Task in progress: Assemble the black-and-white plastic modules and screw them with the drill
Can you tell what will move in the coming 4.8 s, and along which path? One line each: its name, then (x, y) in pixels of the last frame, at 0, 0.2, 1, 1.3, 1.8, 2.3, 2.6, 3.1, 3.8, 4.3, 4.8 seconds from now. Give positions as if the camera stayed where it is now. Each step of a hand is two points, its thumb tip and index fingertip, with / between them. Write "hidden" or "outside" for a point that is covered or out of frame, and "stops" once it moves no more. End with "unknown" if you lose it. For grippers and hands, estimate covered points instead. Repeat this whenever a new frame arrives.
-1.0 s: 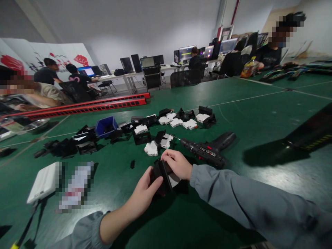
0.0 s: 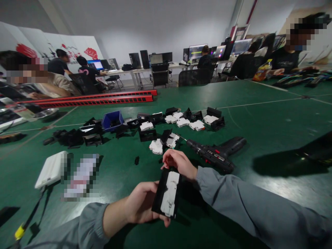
black housing with white breaker module: (168, 194) (166, 194) (168, 203) (166, 203) (165, 199) (155, 171) (154, 165) (158, 171) (160, 173) (161, 173) (153, 172)
small black plastic clip: (137, 160) (137, 160) (137, 160) (139, 162) (172, 164) (174, 159) (177, 150) (171, 161) (162, 172) (162, 176) hidden
left hand: (160, 191)/(172, 193) (163, 185)/(175, 198) (165, 185)/(177, 195) (165, 184)/(175, 195) (159, 169)/(177, 188) (153, 167)/(164, 161) (154, 167)/(159, 162) (163, 173)/(162, 160) (167, 180)/(162, 159) (167, 182)/(163, 159) (154, 169)/(162, 161)
right hand: (168, 149)/(164, 161) (157, 143)/(155, 156) (135, 166)/(137, 156) (138, 168)/(137, 160) (172, 169)/(168, 162) (176, 166)/(169, 155) (181, 149)/(175, 151) (173, 158)/(171, 159) (164, 172)/(169, 172) (165, 175)/(169, 176) (173, 164)/(173, 171)

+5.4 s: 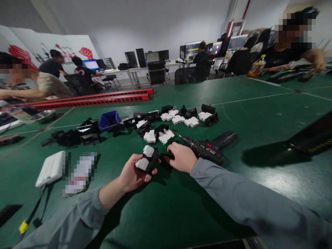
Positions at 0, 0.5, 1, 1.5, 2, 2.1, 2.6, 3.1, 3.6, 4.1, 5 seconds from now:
black housing with white breaker module: (148, 159) (147, 161) (151, 162) (152, 161) (153, 162) (153, 163) (148, 163) (150, 166) (151, 166) (155, 164) (151, 162)
left hand: (144, 156)/(157, 154) (150, 165)/(146, 150) (153, 165)/(151, 151) (155, 165)/(152, 150) (156, 167)/(153, 151) (154, 168)/(153, 152) (147, 163)/(151, 152) (152, 164)/(155, 152) (154, 167)/(156, 153) (154, 167)/(156, 153) (151, 164)/(152, 151)
right hand: (166, 156)/(168, 153) (167, 157)/(161, 155) (159, 171)/(157, 167) (159, 169)/(158, 165) (158, 168)/(162, 167) (160, 163)/(163, 165) (165, 148)/(167, 148) (149, 156)/(149, 157) (148, 164)/(147, 164) (152, 163)/(148, 153) (154, 166)/(151, 147)

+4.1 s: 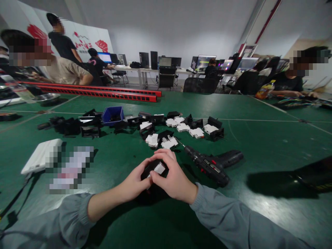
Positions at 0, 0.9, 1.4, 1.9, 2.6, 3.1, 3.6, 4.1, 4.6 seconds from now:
black housing with white breaker module: (156, 174) (153, 170) (150, 171) (151, 169) (151, 169) (150, 167) (141, 156) stops
black cordless drill: (213, 167) (213, 167) (213, 167) (213, 168) (203, 173) (204, 172) (229, 173) (215, 174) (214, 174)
left hand: (155, 177)/(158, 161) (153, 173)/(154, 157) (152, 171)/(151, 157) (152, 170)/(151, 156) (153, 169)/(151, 155) (153, 169)/(150, 155) (145, 155)/(140, 147) stops
right hand: (154, 173)/(152, 161) (156, 176)/(155, 154) (168, 176)/(165, 156) (215, 159)/(209, 155) (203, 197)/(196, 154) (203, 194)/(200, 151) (273, 175)/(205, 158) (216, 181)/(201, 178) (212, 183)/(200, 181)

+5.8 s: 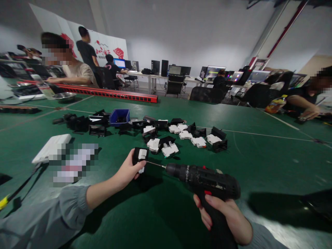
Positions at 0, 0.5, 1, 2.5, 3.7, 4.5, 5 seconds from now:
black cordless drill: (211, 188) (211, 188) (210, 193) (208, 191) (209, 191) (209, 189) (222, 180)
right hand: (204, 194)/(196, 204) (204, 194)/(195, 200) (208, 202)/(197, 208) (206, 198)/(195, 201) (205, 196)/(196, 207) (205, 191)/(191, 201) (217, 181)/(204, 183)

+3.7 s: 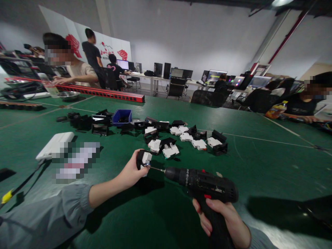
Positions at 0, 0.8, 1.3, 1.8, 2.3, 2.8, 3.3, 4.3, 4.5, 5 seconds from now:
black housing with white breaker module: (145, 161) (144, 163) (143, 162) (145, 166) (144, 167) (134, 151) stops
black cordless drill: (210, 191) (207, 188) (219, 180) (214, 183) (210, 186) (208, 186) (207, 189) (214, 181) stops
white breaker with black side plate: (171, 150) (171, 150) (171, 150) (171, 150) (171, 150) (171, 150) (171, 150) (171, 150) (171, 150) (171, 158)
left hand: (149, 165)/(146, 152) (149, 165)/(146, 152) (148, 164)/(146, 152) (148, 170)/(148, 154) (147, 173)/(150, 156) (137, 156)/(136, 138) (134, 158)/(137, 146) (149, 183)/(153, 183) stops
right hand: (205, 198)/(196, 208) (205, 192)/(191, 202) (217, 183)/(205, 185) unknown

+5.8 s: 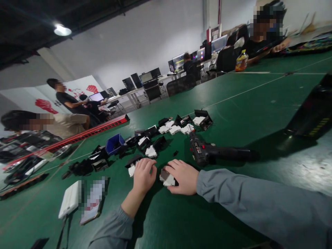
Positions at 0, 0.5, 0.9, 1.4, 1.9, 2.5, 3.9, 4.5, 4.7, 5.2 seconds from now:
white breaker with black side plate: (168, 177) (172, 175) (172, 176) (165, 168) (166, 165) (168, 169) (158, 177) (152, 178) (149, 177) (149, 171)
black plastic housing cover: (161, 144) (161, 142) (162, 150) (157, 162) (160, 163) (163, 167) (164, 175) (158, 177) (155, 175) (156, 169)
left hand: (153, 165)/(157, 163) (159, 146)/(159, 140) (158, 156)/(158, 151) (152, 164)/(152, 156) (154, 165)/(154, 156) (155, 169)/(157, 159) (158, 175)/(165, 166) (158, 175)/(164, 171) (152, 169)/(164, 171) (151, 175)/(161, 165)
right hand: (170, 187)/(165, 170) (174, 186)/(167, 169) (175, 187)/(167, 169) (171, 177)/(165, 156) (172, 172)/(168, 155) (172, 174)/(166, 158) (166, 191)/(159, 163) (167, 161)/(160, 149) (171, 157)/(164, 148) (172, 159)/(169, 159)

